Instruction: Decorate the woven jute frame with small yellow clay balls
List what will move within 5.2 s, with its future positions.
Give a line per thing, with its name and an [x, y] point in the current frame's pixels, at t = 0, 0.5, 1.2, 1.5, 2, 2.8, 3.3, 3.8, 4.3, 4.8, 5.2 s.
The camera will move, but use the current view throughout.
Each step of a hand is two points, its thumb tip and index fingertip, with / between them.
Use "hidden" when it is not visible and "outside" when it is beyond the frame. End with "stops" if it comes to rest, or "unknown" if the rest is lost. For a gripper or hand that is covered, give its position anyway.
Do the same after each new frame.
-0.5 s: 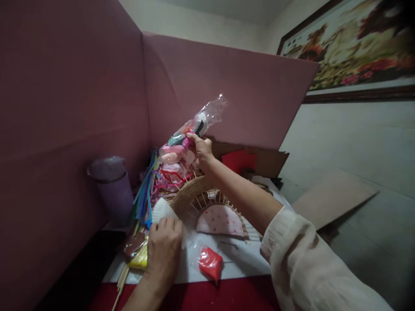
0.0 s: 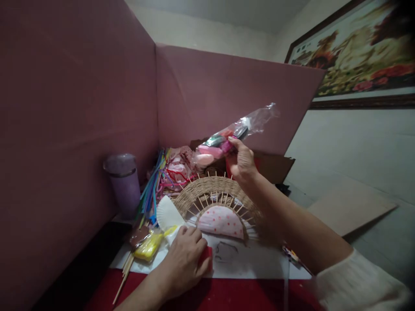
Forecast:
clear plastic bag of colored clay packets: [230, 138] [246, 149] [283, 160] [274, 164] [289, 160] [280, 159] [276, 160] [273, 161] [280, 161] [269, 162] [275, 160]
orange clay packet: [227, 133] [244, 143] [282, 154] [271, 160] [286, 156] [277, 154] [275, 156] [274, 157] [280, 156] [269, 158] [277, 155]
red clay packet: [207, 257] [200, 248] [192, 237] [188, 237] stops
left hand: [211, 256]/[206, 255] [185, 235]/[187, 234] [185, 227]/[192, 231] [210, 223]/[220, 216] [216, 179]/[221, 180] [203, 153]/[200, 153] [183, 149]/[180, 147] [182, 164]/[185, 162] [248, 197]/[240, 206] unknown
right hand: [230, 138]/[232, 138] [246, 148]/[249, 146] [282, 164]/[288, 160] [269, 173]/[278, 163] [280, 167]/[291, 160] [274, 167]/[283, 159] [271, 168]/[279, 158] [270, 168]/[279, 162] [276, 167]/[284, 159] [266, 169]/[275, 159] [274, 167]/[283, 160]

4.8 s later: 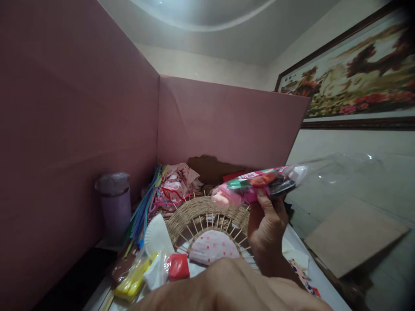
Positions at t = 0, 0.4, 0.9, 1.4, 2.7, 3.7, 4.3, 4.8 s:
clear plastic bag of colored clay packets: [263, 184] [268, 183] [266, 184] [221, 183] [206, 181] [205, 181] [205, 185] [206, 185]
orange clay packet: [262, 180] [269, 178] [266, 179] [217, 178] [194, 176] [202, 176] [205, 179] [206, 180]
right hand: [260, 191]/[269, 181] [267, 189]/[276, 183] [263, 192]/[273, 185] [231, 198]/[238, 194] [251, 197]/[248, 197] [254, 185]/[244, 187] [244, 192]/[234, 198] [239, 195]/[230, 189]

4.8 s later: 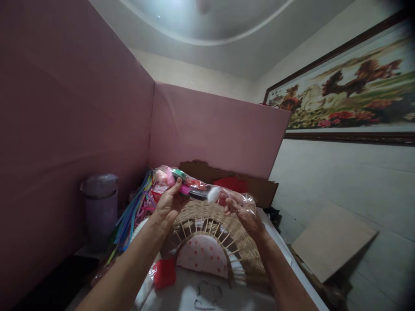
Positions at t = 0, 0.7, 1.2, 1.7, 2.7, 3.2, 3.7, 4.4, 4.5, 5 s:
clear plastic bag of colored clay packets: [196, 188] [193, 189] [195, 190] [195, 194] [200, 199] [193, 188] [191, 184] [190, 178] [186, 173] [142, 171]
orange clay packet: [196, 184] [196, 185] [197, 186] [197, 192] [211, 197] [214, 192] [220, 192] [241, 190] [239, 190] [237, 189]
left hand: [181, 181]/[183, 180] [181, 182]/[181, 183] [187, 184]/[186, 179] [187, 190]/[188, 185] [187, 187]/[186, 186] [182, 182]/[181, 181] [185, 185]/[183, 181] [178, 180]/[176, 177] [175, 174]/[175, 173] [152, 162]/[153, 162]
right hand: [226, 198]/[219, 192] [222, 200]/[215, 200] unknown

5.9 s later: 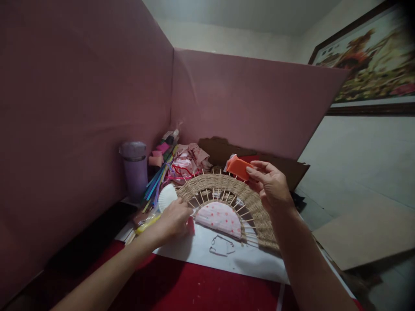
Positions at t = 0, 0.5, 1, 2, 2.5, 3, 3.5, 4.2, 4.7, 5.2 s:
orange clay packet: [239, 168] [226, 176] [201, 204] hidden hidden [158, 199] stops
red clay packet: [191, 225] [189, 218] [158, 188] [169, 193] [165, 190] [185, 211] [180, 201] [209, 211] [214, 217] [211, 220]
left hand: [189, 228]/[193, 225] [190, 226]/[196, 220] [161, 183]/[159, 182] [172, 190]/[169, 186] [173, 188]/[165, 182] [193, 211]/[192, 207] [188, 201]/[185, 195] [213, 209]/[209, 205] [220, 216]/[215, 211] [219, 216]/[213, 213]
right hand: [247, 167]/[253, 164] [233, 175]/[239, 170] [206, 203]/[207, 197] [202, 198]/[206, 199] [287, 193]/[287, 192] [284, 198]/[284, 196] [263, 204]/[261, 199] [228, 221]/[227, 222] [234, 214]/[231, 227] [230, 219]/[229, 228]

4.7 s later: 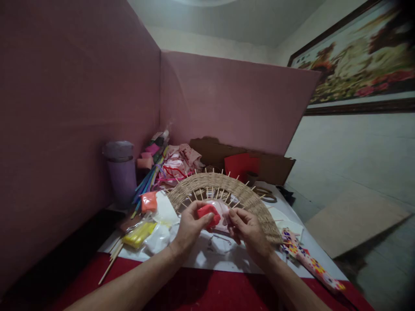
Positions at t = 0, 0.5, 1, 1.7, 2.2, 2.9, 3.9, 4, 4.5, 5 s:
red clay packet: [209, 215] [207, 218] [205, 221] [209, 225] [200, 238] [207, 237] stops
left hand: [215, 213]/[210, 208] [215, 213]/[209, 211] [214, 213]/[208, 211] [195, 195]/[191, 193] [177, 224]/[182, 211] [206, 240]/[215, 225] [212, 241]/[215, 216] [211, 241]/[215, 216] [207, 240]/[212, 216] [211, 243]/[216, 220]
right hand: [229, 209]/[228, 223] [226, 215]/[225, 225] [223, 222]/[222, 227] [220, 222]/[223, 230] [216, 232]/[216, 239] [214, 232]/[216, 241] [215, 229]/[217, 239] [216, 227]/[217, 238] [214, 229]/[215, 241] [217, 233]/[217, 239]

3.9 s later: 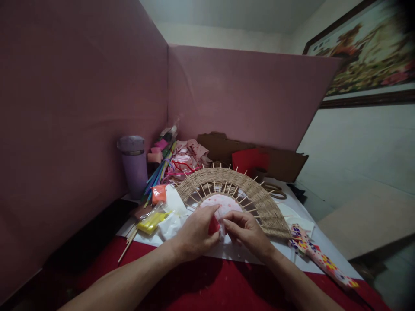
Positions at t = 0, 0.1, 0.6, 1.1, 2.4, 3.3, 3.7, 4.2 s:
red clay packet: [215, 225] [215, 224] [214, 225] [214, 226] [214, 224] [212, 232] [206, 217] [206, 215]
left hand: [219, 231]/[222, 207] [218, 230]/[222, 207] [215, 229]/[220, 208] [218, 232]/[224, 211] [228, 230]/[218, 225] [216, 227]/[213, 236] stops
right hand: [223, 219]/[224, 229] [223, 217]/[224, 228] [222, 220]/[223, 231] [224, 223]/[224, 229] [223, 218]/[226, 226] [221, 227]/[221, 233] [222, 225]/[223, 232] [221, 229]/[221, 238]

